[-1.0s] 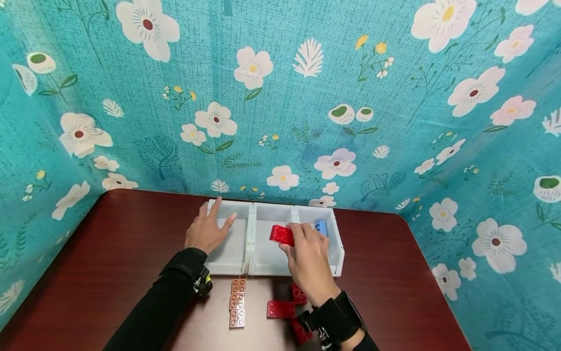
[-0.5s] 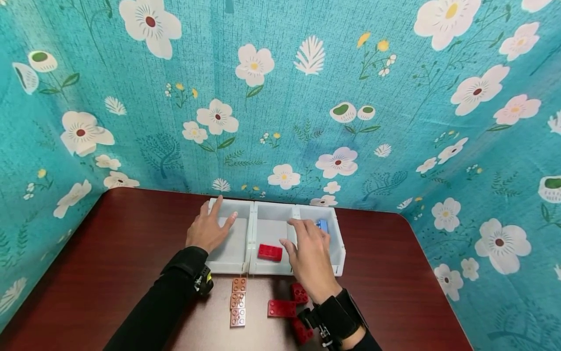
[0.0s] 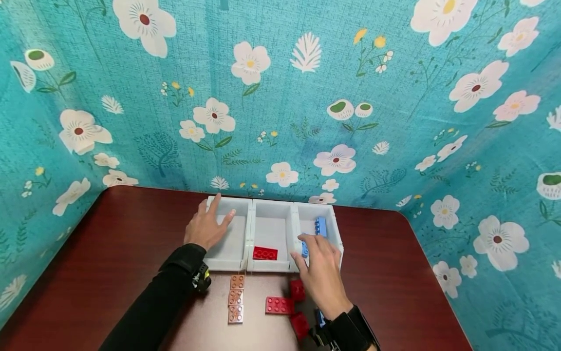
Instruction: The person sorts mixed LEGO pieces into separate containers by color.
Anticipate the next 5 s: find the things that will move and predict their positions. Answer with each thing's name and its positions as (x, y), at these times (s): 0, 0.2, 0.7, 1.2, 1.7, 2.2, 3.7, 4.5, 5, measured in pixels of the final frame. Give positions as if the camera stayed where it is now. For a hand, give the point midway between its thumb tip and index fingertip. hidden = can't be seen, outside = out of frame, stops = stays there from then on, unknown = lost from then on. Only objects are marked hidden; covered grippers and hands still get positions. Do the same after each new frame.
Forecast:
red 2x4 LEGO brick: (280, 305) (280, 305) (280, 305) (280, 305) (272, 304) (273, 297) (268, 229) stops
right hand: (294, 247) (295, 252) (289, 266) (275, 296) (271, 308) (273, 298) (279, 213) (280, 244) (237, 291)

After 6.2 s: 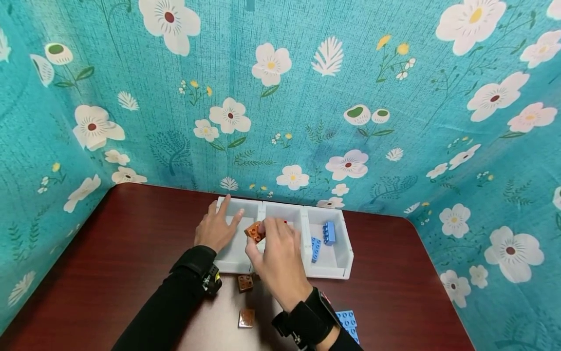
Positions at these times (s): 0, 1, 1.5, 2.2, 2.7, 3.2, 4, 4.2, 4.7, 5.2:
brown 2x2 LEGO brick: (246, 318) (246, 318) (246, 318) (243, 318) (247, 304) (258, 246) (242, 244) stops
right hand: (254, 240) (271, 271) (260, 289) (243, 322) (245, 303) (254, 248) (250, 232) (254, 233) (259, 242) (246, 278)

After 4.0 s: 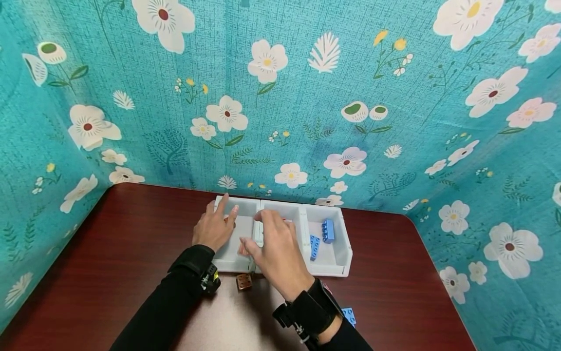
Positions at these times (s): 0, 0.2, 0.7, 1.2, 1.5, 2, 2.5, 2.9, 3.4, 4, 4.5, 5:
brown 2x2 LEGO brick: (244, 282) (244, 282) (244, 282) (244, 282) (244, 282) (247, 279) (245, 279) (243, 279) (233, 228) (236, 206) (245, 246) (245, 246)
right hand: (247, 231) (252, 232) (256, 241) (244, 277) (255, 282) (325, 276) (338, 230) (334, 223) stops

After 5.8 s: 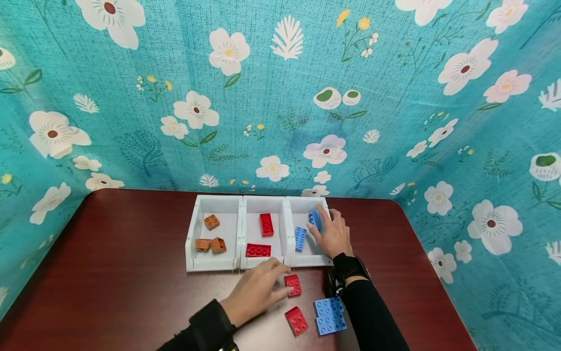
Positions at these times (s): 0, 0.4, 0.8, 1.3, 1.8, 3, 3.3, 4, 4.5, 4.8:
red 2x3 LEGO brick: (293, 285) (293, 285) (287, 285) (265, 224) (260, 208) (264, 219) stops
blue 2x4 LEGO brick: (328, 306) (328, 306) (328, 306) (328, 306) (328, 306) (328, 306) (328, 306) (328, 306) (328, 305) (315, 305)
left hand: (291, 282) (299, 294) (292, 294) (275, 225) (268, 206) (267, 202) (274, 210) (312, 290) (320, 323) (310, 317)

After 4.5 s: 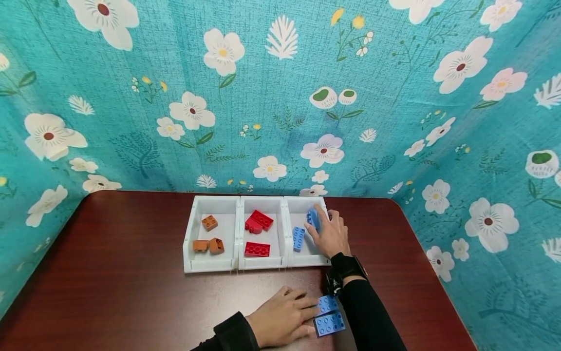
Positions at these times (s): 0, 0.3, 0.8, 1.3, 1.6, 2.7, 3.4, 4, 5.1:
blue 2x4 LEGO brick: (326, 304) (314, 305) (315, 304) (302, 247) (298, 206) (304, 242) stops
left hand: (318, 323) (308, 316) (310, 309) (299, 248) (296, 206) (308, 188) (298, 196) (295, 211) (296, 335)

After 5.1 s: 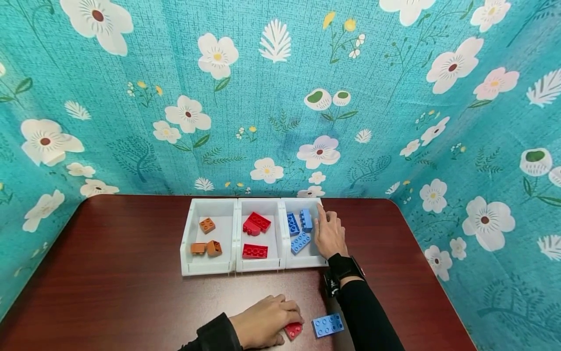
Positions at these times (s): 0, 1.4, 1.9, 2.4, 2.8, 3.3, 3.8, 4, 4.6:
red 2x3 LEGO brick: (293, 329) (267, 211) (265, 241) stops
blue 2x4 LEGO brick: (328, 325) (328, 325) (328, 325) (328, 325) (328, 325) (328, 325) (331, 325) (332, 323) (301, 263)
left hand: (293, 336) (273, 215) (267, 209) (267, 213) (292, 243) (314, 278) (333, 334) (331, 332) (302, 266)

